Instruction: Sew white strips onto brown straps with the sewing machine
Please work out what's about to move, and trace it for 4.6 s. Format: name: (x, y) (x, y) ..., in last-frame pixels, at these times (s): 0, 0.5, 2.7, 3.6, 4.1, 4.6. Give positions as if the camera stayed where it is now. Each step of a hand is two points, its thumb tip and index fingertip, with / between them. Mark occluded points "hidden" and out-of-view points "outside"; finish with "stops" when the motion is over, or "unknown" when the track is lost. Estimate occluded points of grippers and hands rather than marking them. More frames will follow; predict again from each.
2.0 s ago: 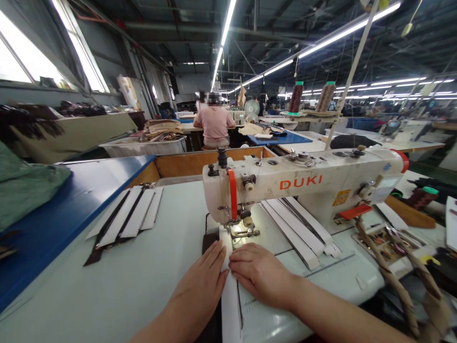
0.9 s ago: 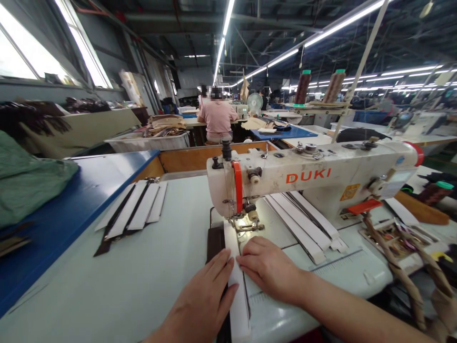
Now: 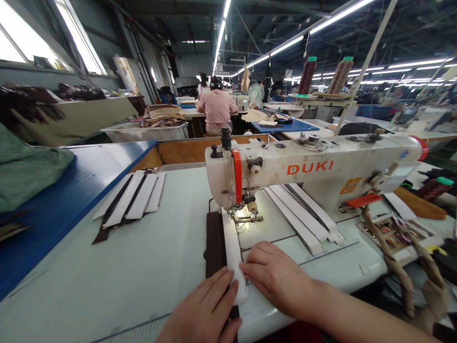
brown zippered strap: (216, 252) (218, 225) outside outside (204, 307) (208, 300)
white strip: (233, 250) (235, 224) hidden hidden outside (164, 324)
left hand: (231, 317)/(241, 285) (233, 278)/(239, 258) (200, 292)/(206, 295) (188, 258)/(193, 244) (207, 220)/(206, 205) (219, 224)/(215, 226)
right hand: (244, 278)/(240, 276) (241, 251)/(241, 254) outside/(202, 320) (187, 324)/(176, 301) (208, 281)/(207, 269) (206, 274)/(206, 266)

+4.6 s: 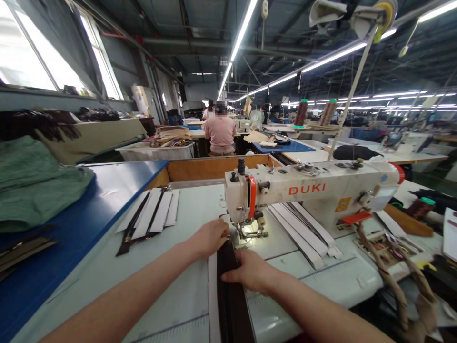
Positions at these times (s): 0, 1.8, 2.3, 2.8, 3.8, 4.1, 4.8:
brown zippered strap: (231, 295) (235, 286) (235, 286) (235, 286) (236, 310) (222, 319) (226, 333)
white strip: (213, 297) (220, 301) (220, 301) (220, 301) (214, 255) (220, 333) (224, 253)
white strip: hidden (299, 232) (309, 238) (252, 317) (226, 306) (232, 302) (236, 309)
left hand: (230, 237)/(226, 239) (208, 239)/(209, 235) (209, 262)/(214, 248) (217, 335)/(249, 311) (214, 285)/(228, 262) (218, 279)/(233, 258) (222, 287)/(236, 265)
right hand: (221, 283)/(220, 276) (301, 228)/(306, 226) (330, 253)/(344, 260) (250, 285)/(252, 272) (230, 303)/(227, 267) (233, 299)/(229, 270) (239, 315)/(230, 287)

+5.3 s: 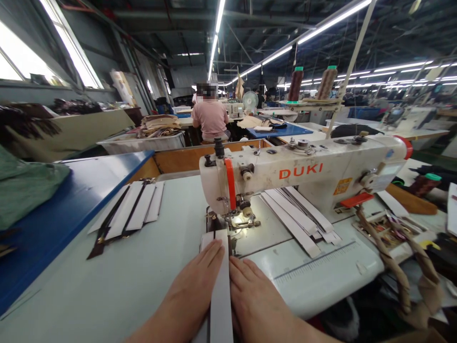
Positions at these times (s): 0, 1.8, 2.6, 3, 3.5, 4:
brown zippered strap: (209, 314) (216, 232) (213, 309) (214, 311) (222, 294) (224, 283)
white strip: (206, 242) (208, 236) (204, 318) (203, 325) (213, 301) (217, 284)
white strip: (221, 291) (224, 280) (226, 297) (225, 298) (231, 285) (233, 278)
left hand: (211, 275)/(226, 253) (213, 267)/(227, 252) (215, 262)/(232, 248) (220, 260)/(231, 246) (225, 252)/(235, 240) (227, 247)/(237, 234)
right hand: (226, 300)/(216, 274) (225, 296)/(217, 279) (238, 300)/(233, 288) (228, 281)/(233, 280) (232, 266)/(237, 269) (233, 259)/(238, 262)

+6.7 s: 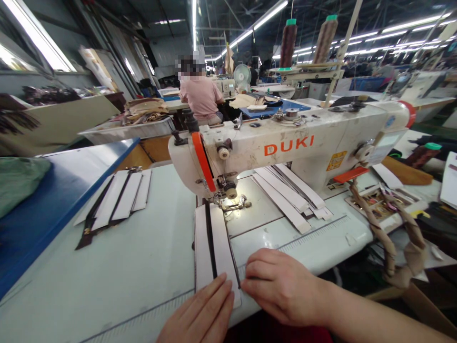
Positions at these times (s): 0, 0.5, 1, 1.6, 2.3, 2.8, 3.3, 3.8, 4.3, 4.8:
brown zippered strap: (211, 243) (211, 243) (211, 243) (210, 242) (213, 265) (214, 269) (210, 241) (210, 242) (210, 239) (209, 238)
white strip: (202, 248) (202, 248) (202, 247) (201, 249) (204, 280) (204, 286) (201, 244) stops
white strip: (223, 250) (223, 250) (223, 249) (221, 244) (224, 257) (225, 265) (222, 243) (223, 247) (222, 242) (220, 242)
right hand: (253, 299)/(243, 294) (253, 299)/(244, 294) (253, 299)/(242, 293) (245, 300)/(234, 294) (238, 300)/(236, 296) (240, 303)/(239, 299) (245, 302)/(238, 299) (259, 297)/(245, 293) (249, 302)/(235, 297) (239, 291)/(240, 290)

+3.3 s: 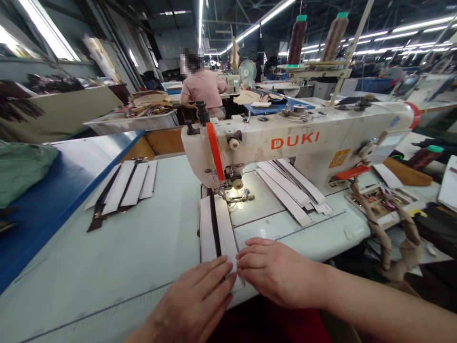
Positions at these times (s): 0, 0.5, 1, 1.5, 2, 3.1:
brown zippered strap: (215, 229) (215, 229) (214, 227) (213, 227) (210, 209) (193, 200)
white strip: (206, 231) (207, 232) (206, 231) (205, 231) (202, 210) (185, 204)
white strip: (226, 232) (227, 234) (225, 231) (224, 230) (221, 213) (203, 204)
right hand: (247, 285)/(240, 282) (260, 281)/(247, 277) (250, 285)/(238, 280) (241, 274)/(241, 275) (236, 240)/(236, 241) (229, 217)/(228, 221)

